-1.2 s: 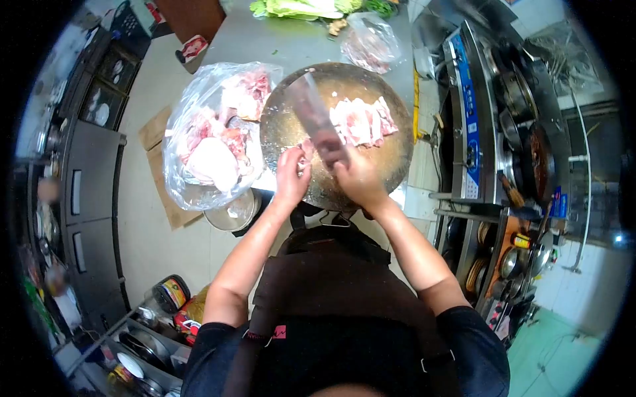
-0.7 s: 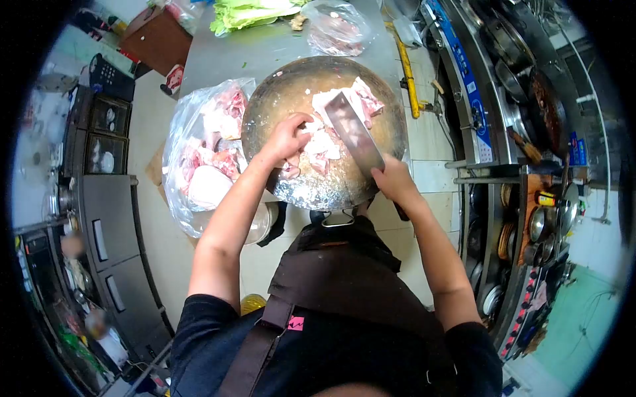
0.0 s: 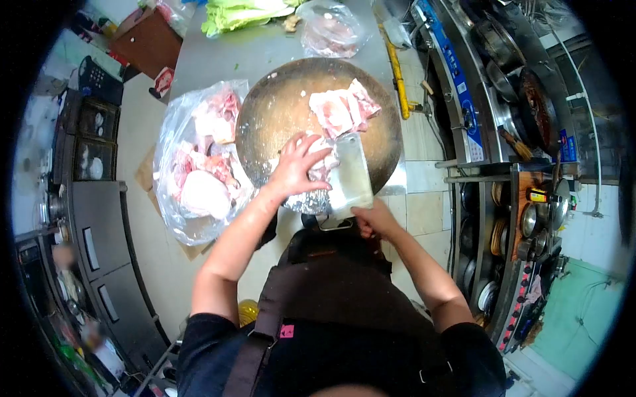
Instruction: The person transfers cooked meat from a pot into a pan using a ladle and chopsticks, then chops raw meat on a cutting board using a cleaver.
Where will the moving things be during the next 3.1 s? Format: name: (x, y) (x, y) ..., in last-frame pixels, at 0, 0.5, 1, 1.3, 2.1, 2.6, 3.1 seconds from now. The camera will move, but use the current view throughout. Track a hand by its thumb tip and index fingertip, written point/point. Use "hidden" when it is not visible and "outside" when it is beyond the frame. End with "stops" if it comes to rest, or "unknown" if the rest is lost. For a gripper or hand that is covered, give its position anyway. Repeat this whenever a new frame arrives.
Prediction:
cleaver with wooden handle: (351, 181) (332, 175) (393, 34) (378, 20) (426, 98) (398, 139) (378, 134)
bunch of chopped raw meat pieces: (320, 162) (310, 146) (365, 22) (354, 24) (330, 31) stops
strip of raw meat with pale skin: (323, 111) (323, 111) (323, 111) (324, 108) (328, 99) (311, 117) (304, 147)
left hand: (328, 188)/(329, 150) (329, 152)/(317, 131) (383, 16)/(372, 4) (343, 14)/(331, 13) (339, 113)/(330, 88) (313, 134)/(304, 118) (368, 191)/(373, 181)
right hand: (353, 211)/(358, 213) (336, 205)/(336, 200) (393, 40)/(398, 43) (381, 26)/(386, 29) (447, 125)/(441, 120) (420, 175)/(414, 164) (399, 166)/(398, 163)

